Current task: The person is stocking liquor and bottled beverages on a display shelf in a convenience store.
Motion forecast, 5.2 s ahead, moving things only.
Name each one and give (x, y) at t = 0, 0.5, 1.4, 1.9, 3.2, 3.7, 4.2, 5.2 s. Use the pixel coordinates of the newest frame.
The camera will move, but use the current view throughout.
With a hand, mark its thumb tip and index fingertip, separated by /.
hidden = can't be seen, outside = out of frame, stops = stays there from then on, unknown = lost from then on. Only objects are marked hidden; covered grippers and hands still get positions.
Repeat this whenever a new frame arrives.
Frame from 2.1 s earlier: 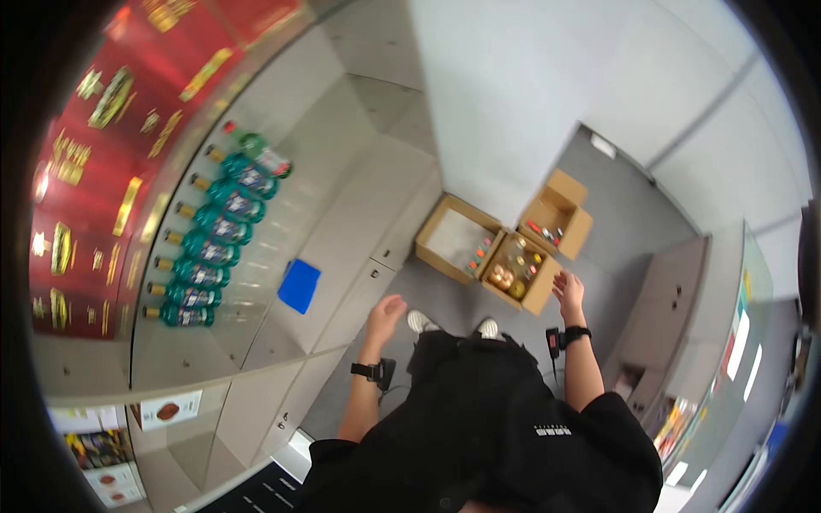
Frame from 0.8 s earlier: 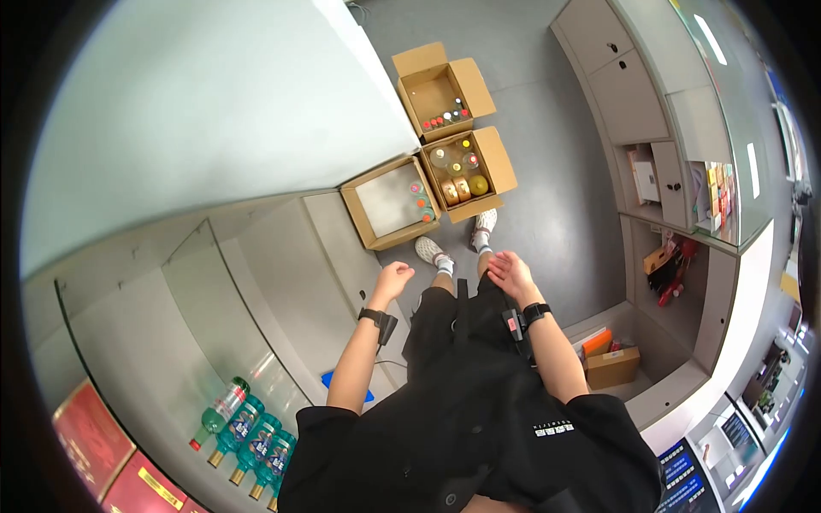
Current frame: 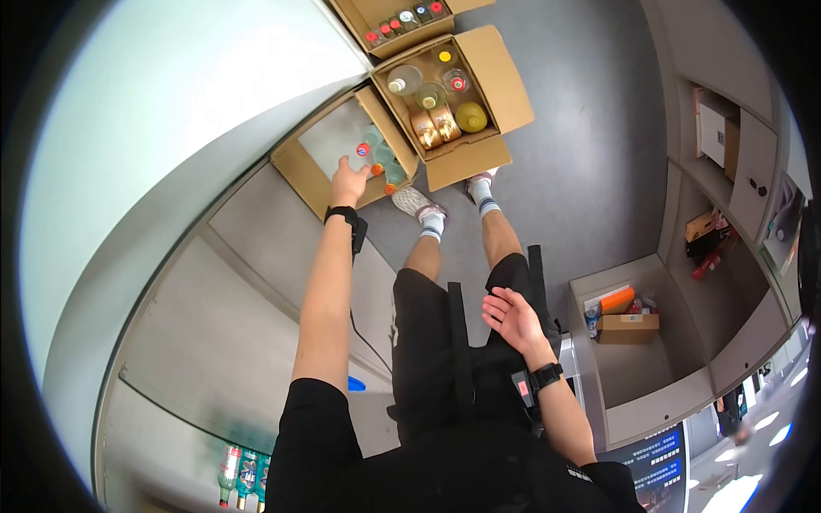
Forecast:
clear bottle with red cap and green label: (368, 141) (370, 138) (314, 267) (330, 363) outside outside (286, 509) (211, 471)
left hand: (367, 165)/(345, 157) (372, 144)/(361, 138) (305, 287)/(295, 273) (325, 377)/(317, 364) outside (354, 512)/(327, 500) (337, 501)/(322, 486) (318, 475)/(315, 467)
right hand: (510, 290)/(495, 291) (512, 297)/(495, 295) (512, 371)/(493, 357) (474, 426)/(451, 402) outside outside outside (221, 490)/(205, 478)

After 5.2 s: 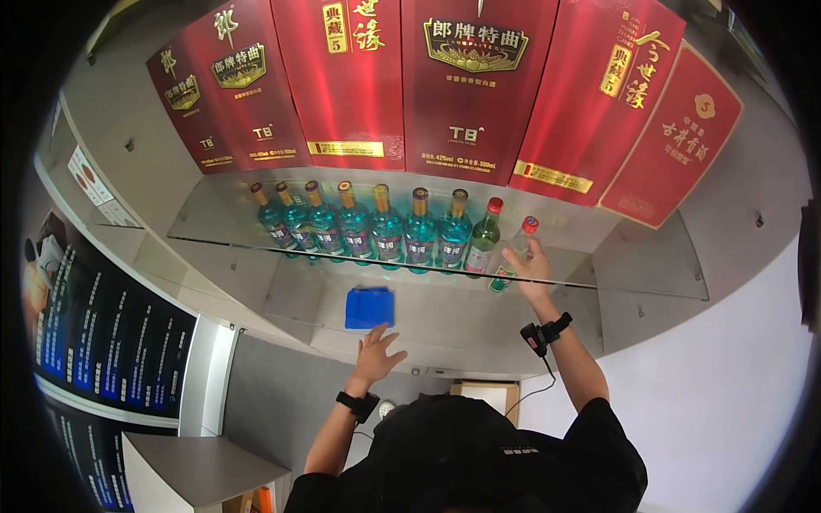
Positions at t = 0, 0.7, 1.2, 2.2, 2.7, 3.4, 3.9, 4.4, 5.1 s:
right hand: (505, 251)/(521, 238) (504, 242)/(520, 227) (503, 243)/(523, 226) (501, 454)/(503, 453) outside outside (413, 498)/(410, 488) (400, 500)/(400, 491) (423, 512)/(424, 502)

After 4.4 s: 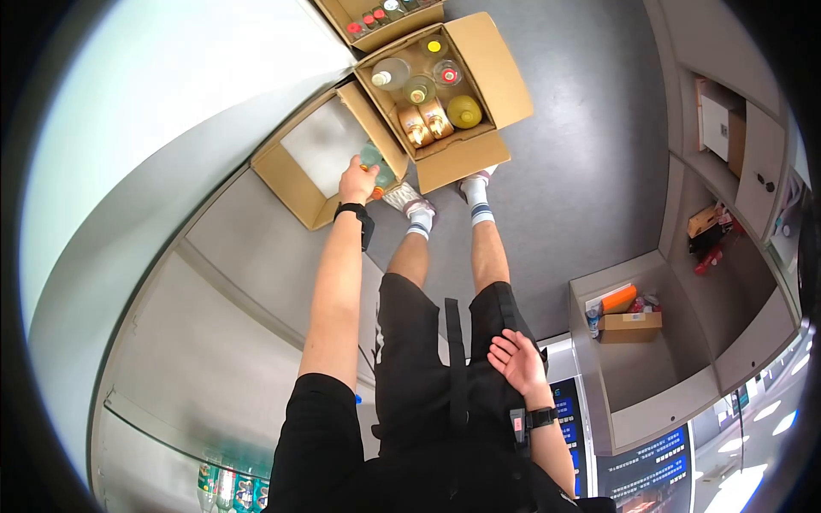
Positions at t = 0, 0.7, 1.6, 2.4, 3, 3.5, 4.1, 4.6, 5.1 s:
clear bottle with orange cap and gold label: (368, 158) (321, 220) (342, 391) outside outside outside outside (233, 512) (188, 498)
left hand: (375, 167)/(359, 158) (315, 238)/(310, 236) (337, 401)/(334, 396) outside outside outside outside outside/(270, 512) (287, 496)/(281, 492)
right hand: (521, 333)/(504, 332) (522, 364)/(501, 353) (637, 465)/(598, 426) outside outside outside outside outside/(216, 509) (200, 512)/(183, 499)

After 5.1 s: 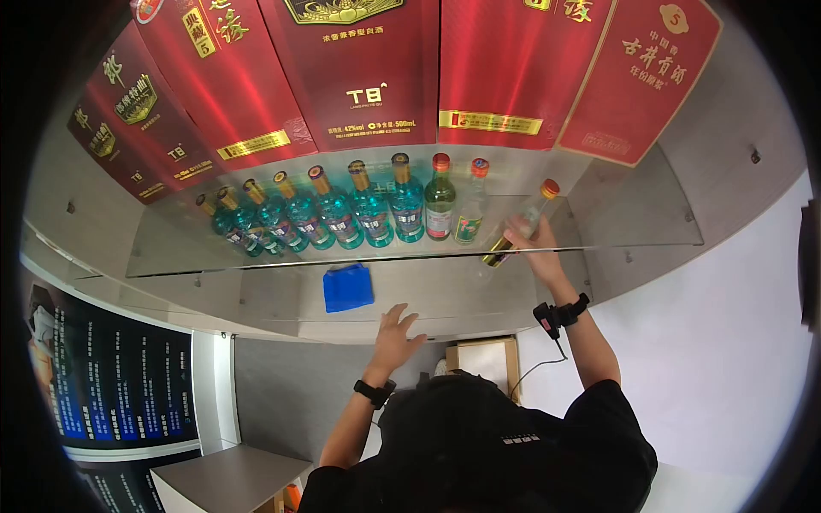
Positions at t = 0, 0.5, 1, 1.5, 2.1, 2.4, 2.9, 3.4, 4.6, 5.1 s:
clear bottle with orange cap and gold label: (518, 228) (505, 211) stops
left hand: (423, 338)/(415, 316) (421, 337)/(416, 315) (422, 334)/(416, 315) (423, 334)/(416, 316) (349, 359)/(349, 358) (324, 378)/(326, 377) (352, 386)/(352, 382) (432, 424)/(428, 419) (465, 407)/(475, 399) (469, 407)/(474, 402)
right hand: (510, 232)/(522, 214) (497, 217)/(509, 192) (493, 213)/(503, 188) (491, 214)/(506, 186) (497, 273)/(520, 255) (478, 323)/(498, 312) (498, 417)/(503, 412) (515, 478)/(509, 472) (404, 466)/(403, 456) (401, 465)/(400, 455)

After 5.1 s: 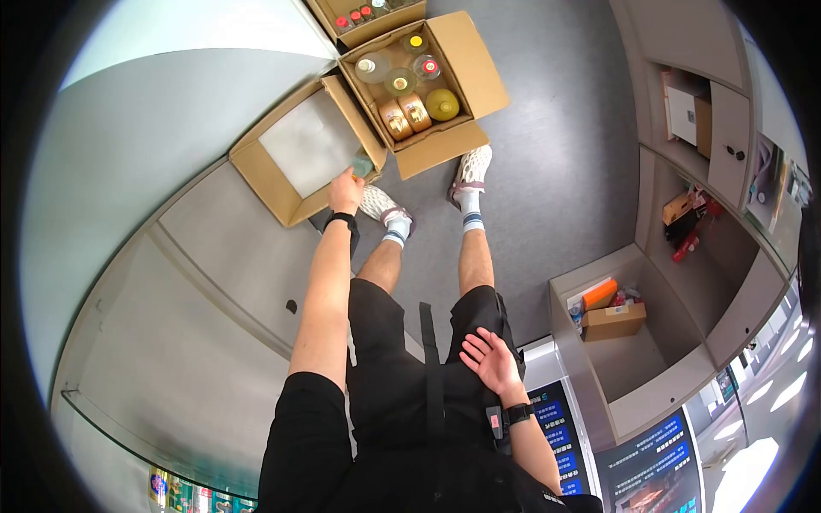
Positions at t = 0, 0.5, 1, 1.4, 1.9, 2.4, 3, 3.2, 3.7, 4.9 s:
clear bottle with orange cap and gold label: (361, 167) (318, 232) (297, 381) (297, 482) outside outside outside outside outside outside
left hand: (362, 177)/(352, 166) (316, 251)/(307, 238) (289, 395)/(279, 379) (298, 497)/(280, 484) outside outside outside outside outside outside/(267, 509)
right hand: (495, 334)/(479, 329) (503, 341)/(484, 333) (561, 335)/(529, 305) (472, 430)/(408, 358) outside outside outside outside outside outside

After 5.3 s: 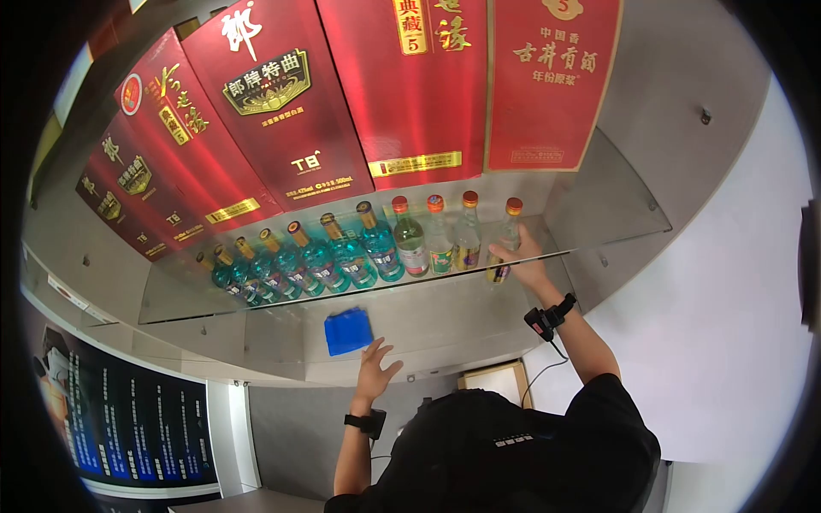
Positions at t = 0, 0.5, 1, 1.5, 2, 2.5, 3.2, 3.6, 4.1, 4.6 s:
left hand: (401, 365)/(392, 349) (402, 362)/(394, 349) (403, 361)/(395, 350) (404, 361)/(395, 349) (395, 361)/(390, 352) (340, 400)/(341, 397) (352, 444)/(353, 440) (397, 487)/(397, 482) (434, 511)/(434, 505) (473, 497)/(470, 491)
right hand: (493, 247)/(508, 227) (489, 236)/(506, 212) (486, 234)/(503, 212) (485, 234)/(501, 212) (484, 237)/(502, 214) (483, 260)/(512, 244) (490, 434)/(504, 426) outside outside outside

